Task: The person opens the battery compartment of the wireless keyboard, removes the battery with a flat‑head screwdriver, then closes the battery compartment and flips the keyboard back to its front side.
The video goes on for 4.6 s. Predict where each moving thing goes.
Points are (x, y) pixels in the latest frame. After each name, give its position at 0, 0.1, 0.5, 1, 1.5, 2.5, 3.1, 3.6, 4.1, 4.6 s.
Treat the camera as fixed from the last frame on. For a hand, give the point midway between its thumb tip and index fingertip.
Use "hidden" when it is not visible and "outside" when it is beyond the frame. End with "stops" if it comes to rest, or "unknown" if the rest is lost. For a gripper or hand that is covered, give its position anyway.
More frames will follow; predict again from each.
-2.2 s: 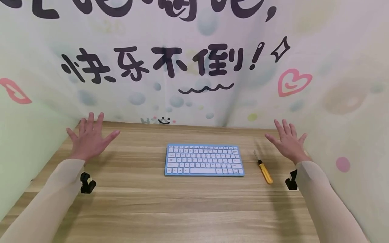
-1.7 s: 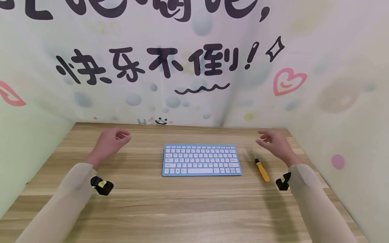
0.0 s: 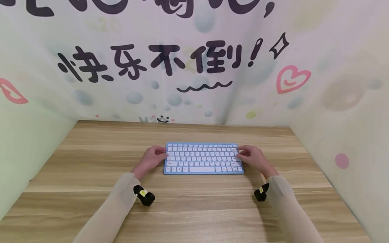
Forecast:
blue wireless keyboard: (203, 159) (203, 159) (203, 158) (203, 158) (203, 158) (202, 153) (202, 153) (203, 154) (200, 151) (200, 149)
left hand: (166, 152) (167, 152) (169, 152) (169, 152) (168, 152) (165, 147) (165, 145) (166, 145) (164, 142) (165, 136)

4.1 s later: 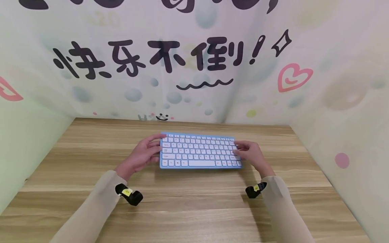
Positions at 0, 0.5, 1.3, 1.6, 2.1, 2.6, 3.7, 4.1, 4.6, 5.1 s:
blue wireless keyboard: (199, 151) (200, 148) (197, 145) (196, 143) (192, 139) (190, 138) (186, 132) (186, 132) (191, 127) (198, 124)
left hand: (163, 141) (164, 135) (162, 127) (161, 122) (160, 117) (162, 114) (164, 109) (168, 108) (178, 102) (192, 93)
right hand: (233, 147) (231, 147) (227, 148) (225, 147) (219, 148) (208, 151) (189, 153) (191, 151) (198, 143) (203, 135)

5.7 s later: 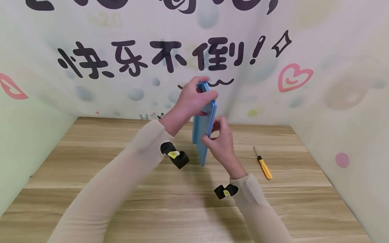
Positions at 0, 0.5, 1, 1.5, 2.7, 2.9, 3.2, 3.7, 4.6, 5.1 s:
blue wireless keyboard: (204, 124) (204, 127) (204, 130) (206, 130) (212, 117) (214, 113) (215, 110) (217, 110) (215, 118) (208, 121)
blue battery compartment cover: hidden hidden hidden hidden (211, 83) (215, 78) (218, 75) (221, 73) (225, 84) (221, 92)
left hand: (211, 85) (214, 88) (218, 93) (216, 101) (185, 133) (183, 137) (181, 140) (183, 139) (178, 141) (170, 141)
right hand: (208, 129) (209, 129) (210, 130) (212, 130) (221, 121) (223, 118) (226, 115) (229, 112) (243, 107) (243, 109)

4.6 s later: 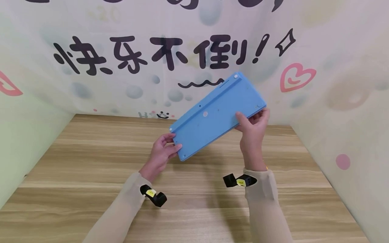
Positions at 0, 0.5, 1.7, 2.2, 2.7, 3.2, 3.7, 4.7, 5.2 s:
blue wireless keyboard: (216, 117) (209, 121) (196, 135) (199, 145) (203, 153) (203, 158) stops
blue battery compartment cover: (227, 83) (223, 91) (222, 114) (225, 128) (226, 140) (226, 145) stops
left hand: (177, 140) (170, 141) (155, 138) (160, 144) (165, 151) (167, 154) (167, 155) (168, 156) (168, 151)
right hand: (245, 107) (245, 109) (236, 127) (237, 142) (239, 153) (238, 158) stops

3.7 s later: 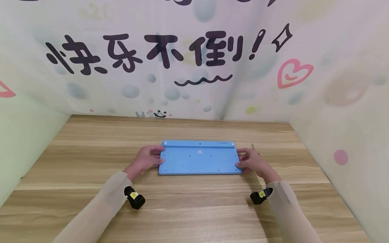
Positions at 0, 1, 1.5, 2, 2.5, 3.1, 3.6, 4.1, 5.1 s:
left hand: (164, 154) (165, 155) (165, 150) (180, 138) (197, 134) (206, 136) (215, 140) (221, 145) (224, 146)

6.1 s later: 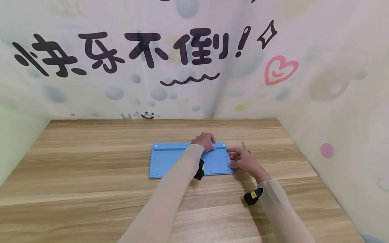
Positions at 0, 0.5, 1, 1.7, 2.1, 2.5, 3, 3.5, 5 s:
left hand: (214, 146) (214, 146) (214, 146) (214, 146) (214, 145) (214, 145) (215, 145) (214, 145) (209, 137)

